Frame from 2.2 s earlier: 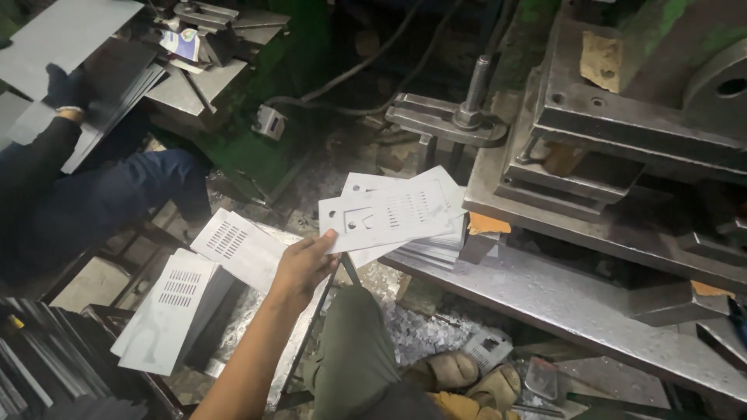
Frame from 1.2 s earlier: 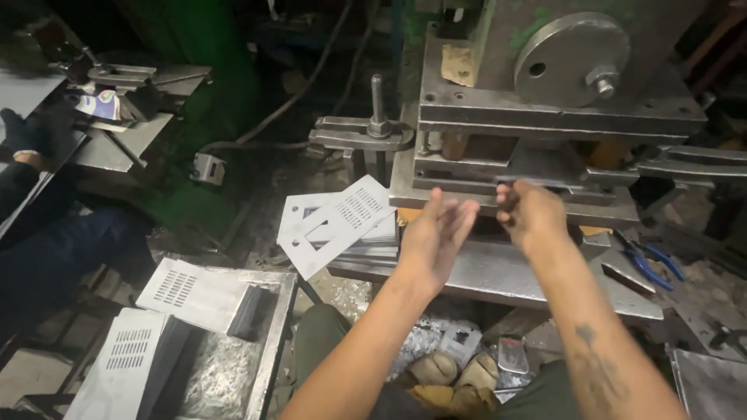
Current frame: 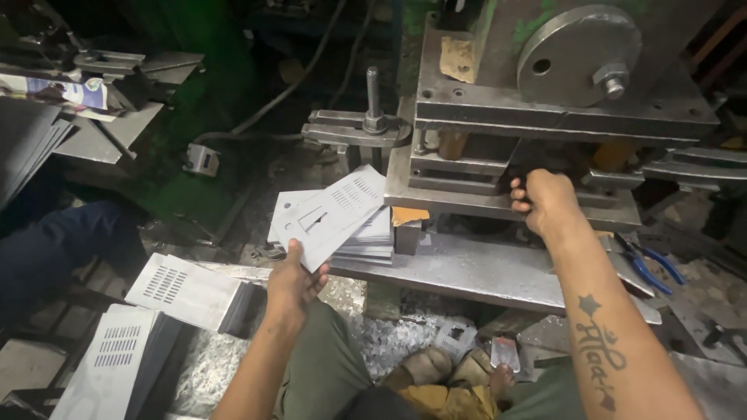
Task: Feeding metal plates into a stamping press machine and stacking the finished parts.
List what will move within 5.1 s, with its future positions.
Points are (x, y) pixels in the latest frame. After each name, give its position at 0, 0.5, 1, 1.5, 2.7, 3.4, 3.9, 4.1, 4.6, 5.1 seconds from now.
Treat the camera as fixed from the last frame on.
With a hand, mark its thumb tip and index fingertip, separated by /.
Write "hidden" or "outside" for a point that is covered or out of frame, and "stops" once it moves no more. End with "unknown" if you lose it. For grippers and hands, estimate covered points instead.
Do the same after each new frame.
slotted metal plate: (556, 161) (549, 168) (518, 206) (484, 270) (489, 273) (489, 273) (489, 273) hidden hidden hidden
slotted metal plate: (333, 216) (328, 220) (311, 228) (355, 225) (552, 162) (540, 167) (516, 233) (502, 272) (494, 275) (494, 275)
slotted metal plate: hidden hidden (362, 212) (362, 212) (362, 212) (347, 218) (315, 240) (300, 238) (520, 230) (555, 171)
left hand: (292, 239)/(301, 258) (289, 250)/(286, 260) (256, 264)/(263, 267) (282, 262)/(295, 258) (292, 322)/(305, 321) (299, 266)/(310, 259) (249, 287)/(254, 282) (225, 280)/(233, 277) (410, 228)/(419, 228) (420, 244)/(431, 244)
right hand: (522, 178)/(522, 176) (529, 184)/(527, 176) (543, 225)/(537, 226) (504, 297)/(494, 296) (534, 183)/(517, 172) (533, 183)/(517, 167) (536, 266)/(535, 265) (520, 306)/(517, 302) (503, 280)/(492, 271) (526, 180)/(522, 182)

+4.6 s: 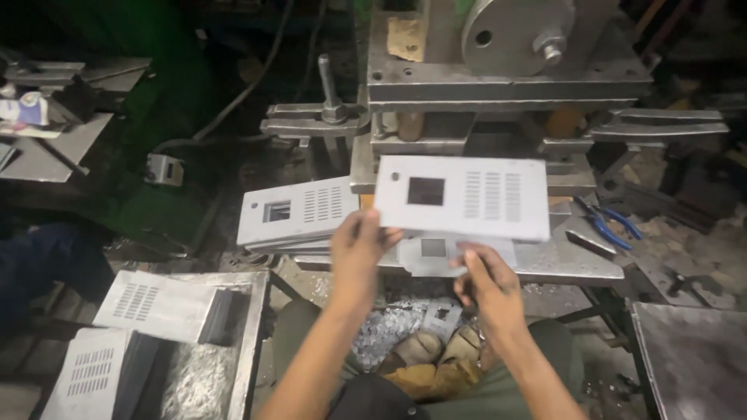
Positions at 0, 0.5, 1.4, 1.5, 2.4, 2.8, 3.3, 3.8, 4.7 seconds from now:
slotted metal plate: (462, 197) (505, 140) (504, 134) (508, 135) (506, 141) (502, 133) (466, 256) (459, 250) (459, 250)
slotted metal plate: (299, 210) (299, 210) (299, 210) (299, 210) (301, 217) (292, 222) (300, 221) (298, 224) (424, 202)
left hand: (372, 213)/(382, 212) (383, 228)/(396, 226) (308, 295)/(317, 293) (296, 298)/(303, 296) (247, 252)/(245, 259) (243, 266)/(260, 272) (240, 255)/(257, 265) (209, 260)/(222, 273) (335, 230)/(349, 229)
right hand: (469, 253)/(459, 246) (483, 154)/(480, 157) (499, 159)/(484, 147) (507, 162)/(494, 148) (494, 158)/(479, 149) (493, 151)/(485, 141) (489, 282)/(481, 279) (472, 283)/(461, 298) (457, 271)/(447, 255)

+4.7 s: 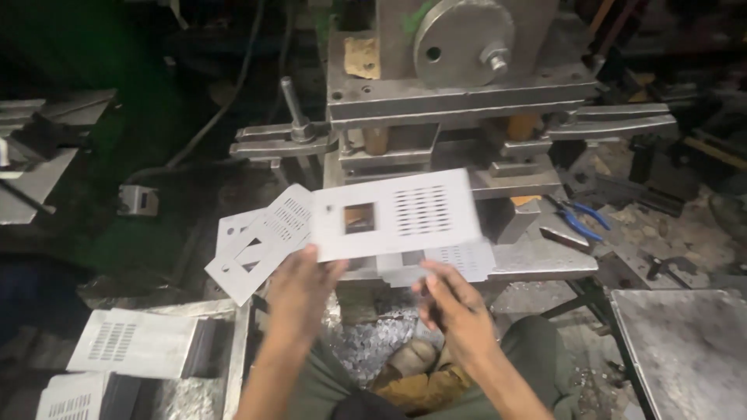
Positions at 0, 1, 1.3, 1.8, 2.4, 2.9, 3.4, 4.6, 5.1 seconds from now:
slotted metal plate: (394, 215) (467, 142) (466, 143) (468, 151) (437, 256) (434, 255) (434, 255) (434, 255) hidden
slotted metal plate: (264, 241) (264, 241) (264, 241) (269, 239) (280, 237) (470, 158) (468, 141) (460, 151) (450, 247)
slotted metal plate: hidden hidden hidden hidden hidden (279, 231) (279, 231) (259, 241) (247, 250)
left hand: (306, 252)/(322, 249) (250, 334)/(259, 336) (212, 309)/(247, 307) (237, 291)/(246, 291) (219, 292)/(232, 289) (386, 194)/(395, 190) (290, 277)/(297, 270) (231, 286)/(240, 287) (205, 309)/(214, 306)
right hand: (432, 281)/(422, 265) (462, 163)/(446, 155) (460, 163)/(445, 155) (460, 161)/(450, 150) (459, 279)/(452, 282) (455, 189)/(441, 186) (463, 162)/(448, 152) (456, 159)/(442, 147) (474, 274)/(468, 274)

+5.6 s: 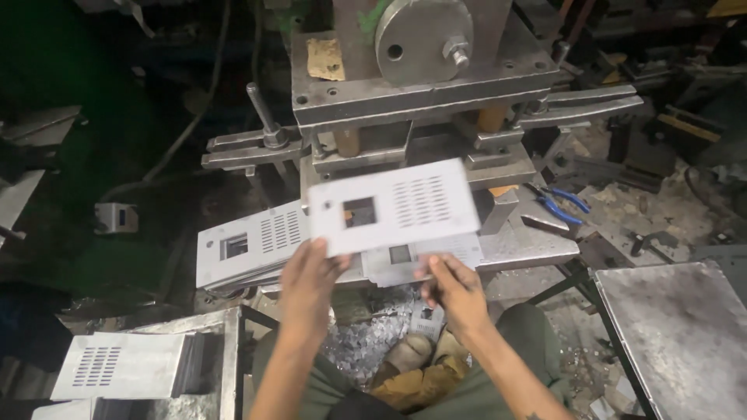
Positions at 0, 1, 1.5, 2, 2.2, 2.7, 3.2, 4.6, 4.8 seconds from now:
slotted metal plate: (392, 207) (447, 133) (438, 134) (441, 143) (438, 142) (426, 181) (425, 252) stops
slotted metal plate: (254, 240) (254, 240) (254, 240) (254, 240) (254, 240) (254, 240) (260, 245) (420, 156) (447, 139)
right hand: (434, 258)/(421, 261) (442, 154)/(434, 147) (436, 155)/(432, 148) (439, 157)/(438, 148) (436, 155)/(423, 147) (450, 204)/(448, 201) (447, 272)/(440, 277) (427, 165)/(419, 165) (431, 160)/(420, 154)

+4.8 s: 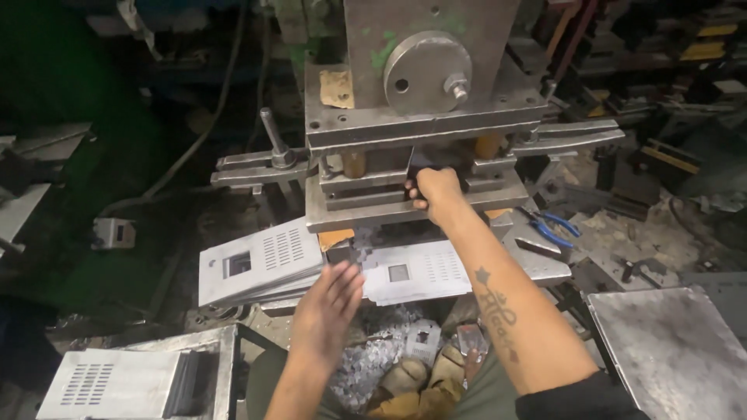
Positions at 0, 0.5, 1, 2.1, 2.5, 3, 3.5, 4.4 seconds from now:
slotted metal plate: (439, 161) (436, 160) (434, 168) (418, 269) stops
slotted metal plate: (259, 258) (259, 258) (249, 261) (235, 265) (214, 246) (401, 192) (424, 174) (433, 164)
left hand: (325, 267)/(347, 263) (137, 310)/(146, 306) (187, 308)/(203, 319) (168, 312)/(187, 324) (149, 306)/(160, 303) (336, 213)/(359, 214) (331, 253)/(348, 244) (197, 321)/(210, 331)
right hand: (424, 180)/(414, 174) (427, 180)/(417, 174) (424, 180)/(415, 174) (446, 290)/(437, 301) (433, 292)/(422, 302) (423, 195)/(415, 200) (434, 187)/(429, 180) (424, 180)/(415, 179)

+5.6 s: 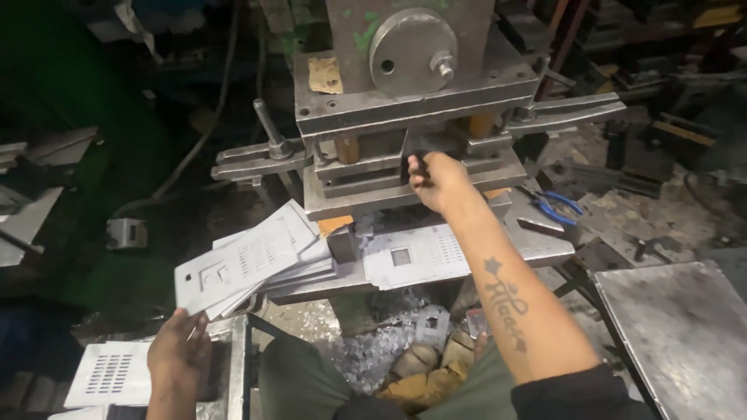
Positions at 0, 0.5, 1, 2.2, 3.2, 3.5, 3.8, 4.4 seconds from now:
slotted metal plate: (433, 146) (429, 241) (416, 250) (416, 250) (416, 250) (416, 250) (416, 250) hidden
slotted metal plate: (237, 266) (225, 278) (418, 175) (427, 168) (433, 143) (433, 147) (432, 141) (427, 253)
left hand: (176, 318)/(180, 314) (155, 336)/(168, 328) (344, 197)/(359, 197) (286, 331)/(302, 329) (197, 306)/(210, 311) (198, 302)/(214, 310) (194, 299)/(214, 308) (198, 311)/(204, 306)
right hand: (427, 159)/(420, 156) (450, 267)/(445, 267) (425, 222)/(413, 221) (435, 184)/(432, 180) (427, 160)/(416, 153) (426, 153)/(416, 150) (428, 157)/(422, 153) (453, 272)/(448, 271)

